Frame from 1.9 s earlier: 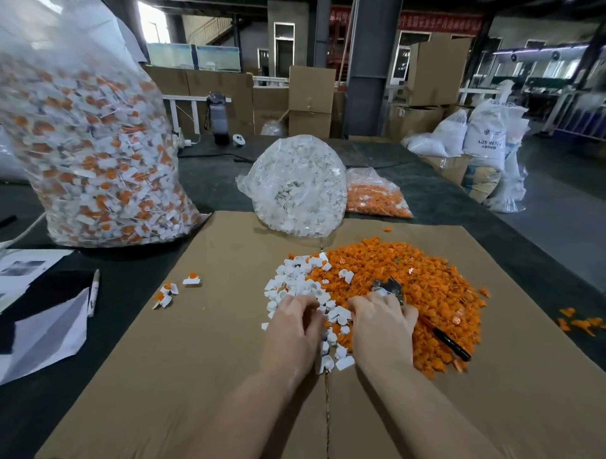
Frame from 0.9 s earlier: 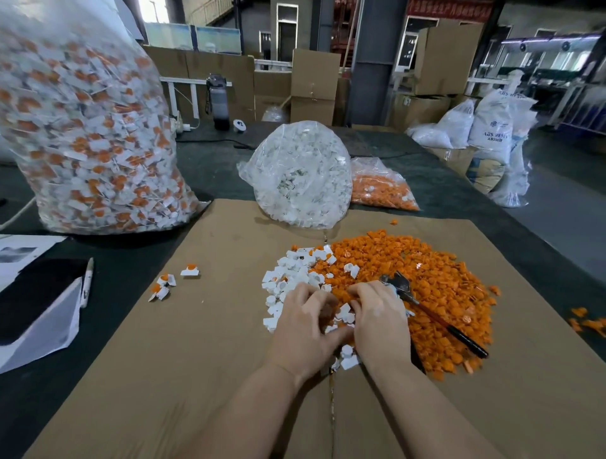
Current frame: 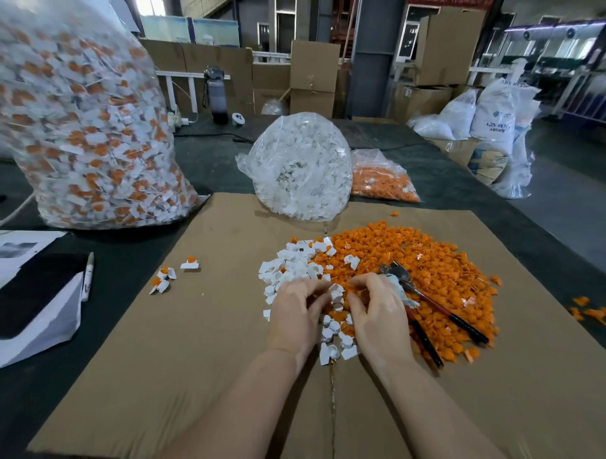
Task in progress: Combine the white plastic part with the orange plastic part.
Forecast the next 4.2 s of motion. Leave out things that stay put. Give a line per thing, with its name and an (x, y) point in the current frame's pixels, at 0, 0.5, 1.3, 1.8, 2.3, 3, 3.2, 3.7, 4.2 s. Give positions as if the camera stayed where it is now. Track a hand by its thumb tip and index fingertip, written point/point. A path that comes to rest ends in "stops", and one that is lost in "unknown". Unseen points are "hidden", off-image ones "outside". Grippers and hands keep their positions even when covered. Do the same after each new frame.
small white plastic part: hidden (323, 284) (310, 279) (323, 287) (327, 289) (319, 288) (320, 290) (322, 290) (318, 285)
small orange plastic part: hidden hidden hidden (341, 290) (336, 292) (329, 293) (329, 293) (329, 293) hidden
left hand: (330, 288)/(334, 281) (321, 282)/(331, 280) (315, 289)/(321, 275) (322, 288)/(326, 284) (327, 292)/(329, 290) (316, 289)/(327, 279) (326, 294)/(328, 283) (327, 293)/(329, 284) (322, 289)/(325, 278)
right hand: (350, 291)/(348, 284) (348, 296)/(345, 292) (353, 283)/(350, 276) (345, 293)/(341, 287) (338, 296)/(342, 301) (335, 302)/(334, 300) (334, 300)/(333, 297) (331, 300)/(326, 289) (342, 297)/(336, 277)

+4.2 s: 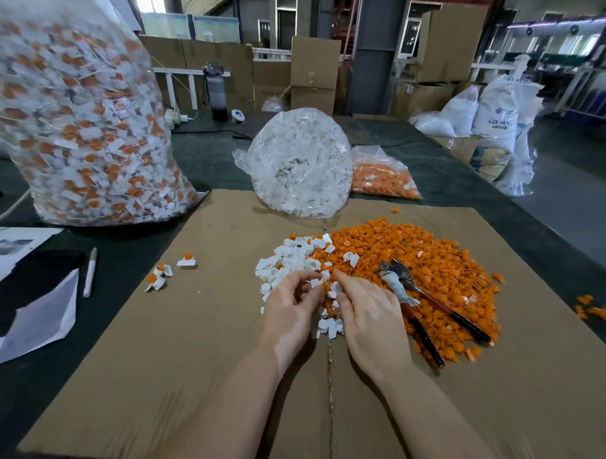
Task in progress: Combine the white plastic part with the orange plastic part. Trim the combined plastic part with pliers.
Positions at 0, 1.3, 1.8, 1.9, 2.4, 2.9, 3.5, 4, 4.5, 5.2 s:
pliers with red and black handles: (411, 294) (411, 294) (411, 294) (403, 278) (408, 286) (370, 280) (362, 283) (362, 286) (402, 283) (412, 290)
small white plastic part: (316, 282) (316, 285) (318, 284) (318, 282) (319, 279) (322, 255) (316, 259) (316, 261) (312, 267) (326, 288)
left hand: (321, 286)/(324, 275) (319, 288)/(323, 279) (321, 287)/(324, 278) (322, 285)/(325, 277) (322, 282)/(326, 273) (329, 256)/(326, 247) (316, 266)/(317, 258) (318, 267)/(318, 260) (307, 266)/(316, 254) (321, 294)/(329, 276)
right hand: (340, 294)/(334, 274) (324, 290)/(315, 275) (370, 272)/(380, 253) (394, 276)/(411, 268) (396, 295)/(416, 291) (359, 280)/(362, 297) (351, 298)/(362, 298) (350, 293)/(363, 293) (389, 288)/(403, 276) (333, 298)/(330, 295)

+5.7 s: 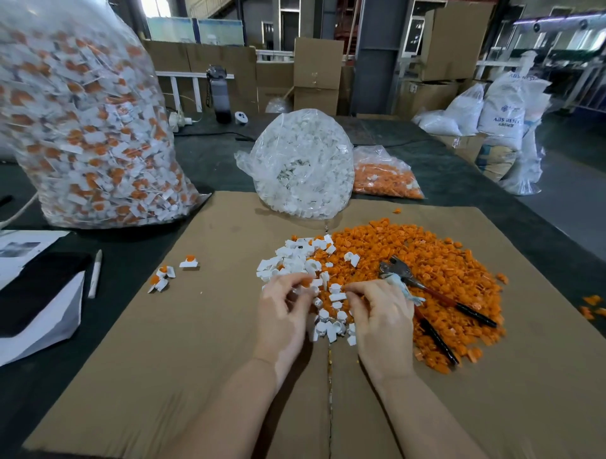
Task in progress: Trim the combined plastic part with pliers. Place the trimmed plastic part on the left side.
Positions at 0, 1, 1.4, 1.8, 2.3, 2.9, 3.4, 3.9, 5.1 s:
small white plastic part: (313, 285) (228, 294) stops
small orange plastic part: (306, 282) (236, 294) stops
left hand: (311, 286)/(317, 276) (362, 338)/(344, 305) (333, 300)/(332, 284) (324, 296)/(326, 287) (341, 311)/(339, 295) (342, 307)/(338, 292) (328, 294)/(328, 288) (322, 291)/(326, 282) (321, 287)/(325, 288)
right hand: (349, 294)/(346, 292) (364, 308)/(357, 296) (357, 299)/(351, 293) (344, 320)/(347, 315) (350, 322)/(352, 313) (361, 307)/(350, 298) (359, 313)/(347, 302) (354, 313)/(349, 305) (347, 316)/(340, 306)

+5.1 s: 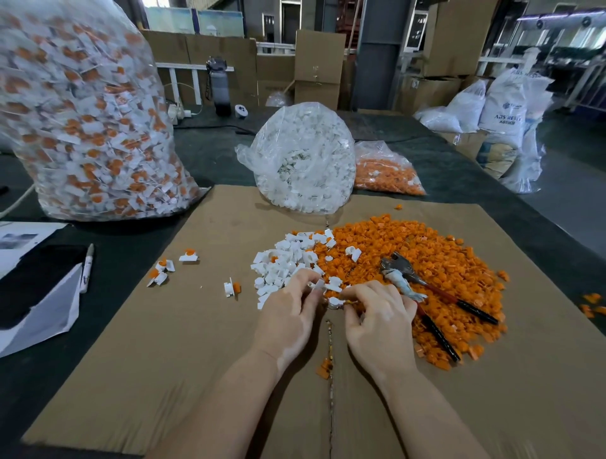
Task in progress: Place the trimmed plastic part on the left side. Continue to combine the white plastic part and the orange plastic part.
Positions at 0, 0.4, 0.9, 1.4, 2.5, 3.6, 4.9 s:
pliers with red and black handles: (415, 288) (415, 288) (415, 288) (415, 288) (415, 288) (415, 288) (357, 282)
small white plastic part: (315, 284) (315, 284) (317, 282) (337, 279) (334, 282) (329, 288) (312, 258)
left hand: (322, 282)/(326, 283) (321, 284)/(326, 282) (323, 283)/(329, 275) (335, 276)/(335, 285) (332, 289)/(332, 281) (329, 291)/(337, 281) (316, 257)/(316, 253)
right hand: (348, 311)/(342, 301) (330, 320)/(324, 313) (326, 313)/(324, 301) (347, 288)/(346, 290) (348, 289)/(348, 293) (338, 298)/(334, 285) (359, 288)/(373, 314)

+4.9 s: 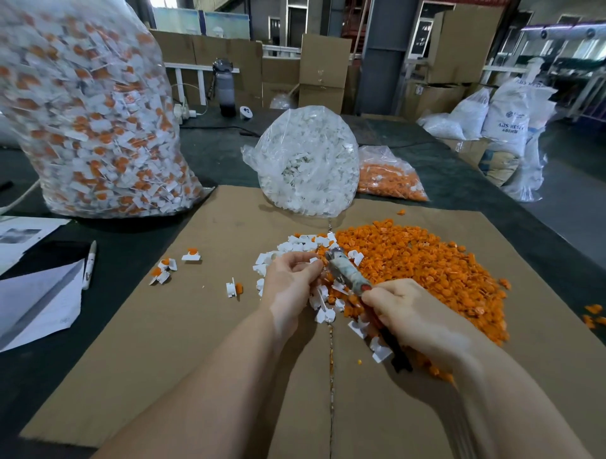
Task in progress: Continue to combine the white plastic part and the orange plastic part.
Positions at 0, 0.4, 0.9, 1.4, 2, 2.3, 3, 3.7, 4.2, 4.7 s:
pliers with red and black handles: (360, 287) (355, 289) (372, 280) (372, 266) (383, 282) stops
small white plastic part: (314, 261) (313, 260) (312, 268) (328, 286) (328, 293) (330, 295) (330, 296) (327, 302) (311, 287) (240, 275)
left hand: (319, 260)/(319, 257) (316, 261)/(317, 257) (314, 266)/(316, 260) (321, 282)/(331, 271) (323, 300)/(333, 280) (337, 305)/(337, 282) (338, 308)/(338, 286) (335, 309)/(341, 290) (316, 283)/(321, 277) (238, 272)/(243, 259)
right hand: (362, 293)/(376, 319) (347, 300)/(353, 315) (351, 288)/(376, 291) (358, 294)/(358, 276) (338, 305)/(336, 303) (346, 301)/(341, 294) (348, 297)/(343, 295) (338, 304)/(338, 307) (351, 297)/(349, 297) (352, 316)/(354, 313)

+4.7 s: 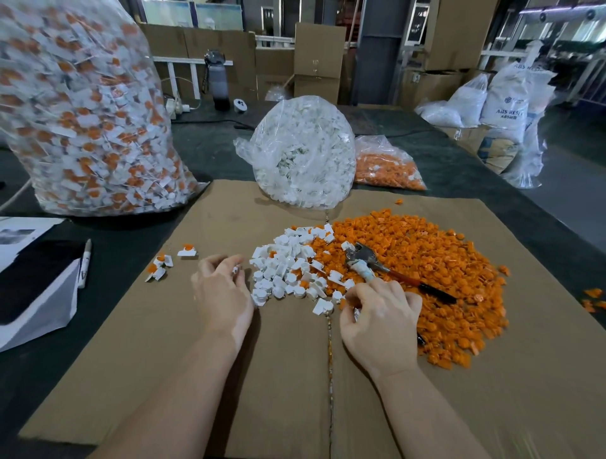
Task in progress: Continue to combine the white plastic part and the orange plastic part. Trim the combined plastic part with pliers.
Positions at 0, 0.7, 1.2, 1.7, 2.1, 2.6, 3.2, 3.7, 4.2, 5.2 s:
small white plastic part: hidden hidden (317, 275) (329, 279) (325, 278) (330, 278) (331, 283) (322, 278) (325, 282) (320, 269)
small orange plastic part: hidden hidden hidden hidden hidden (344, 286) (338, 288) (330, 283) (332, 287) (329, 274)
left hand: (235, 267)/(240, 254) (263, 284)/(273, 261) (319, 277)/(319, 267) (323, 280)/(335, 275) (323, 284)/(323, 269) (332, 281)/(333, 284) (332, 288)/(333, 287) (321, 282)/(324, 278) (325, 284)/(331, 283) (325, 270)/(324, 274)
right hand: (351, 307)/(353, 304) (356, 301)/(343, 280) (345, 296)/(344, 292) (348, 288)/(343, 285) (349, 284)/(346, 284) (348, 283)/(345, 284) (344, 296)/(353, 306) (333, 291)/(338, 273) (336, 293)/(332, 276) (373, 283)/(400, 277)

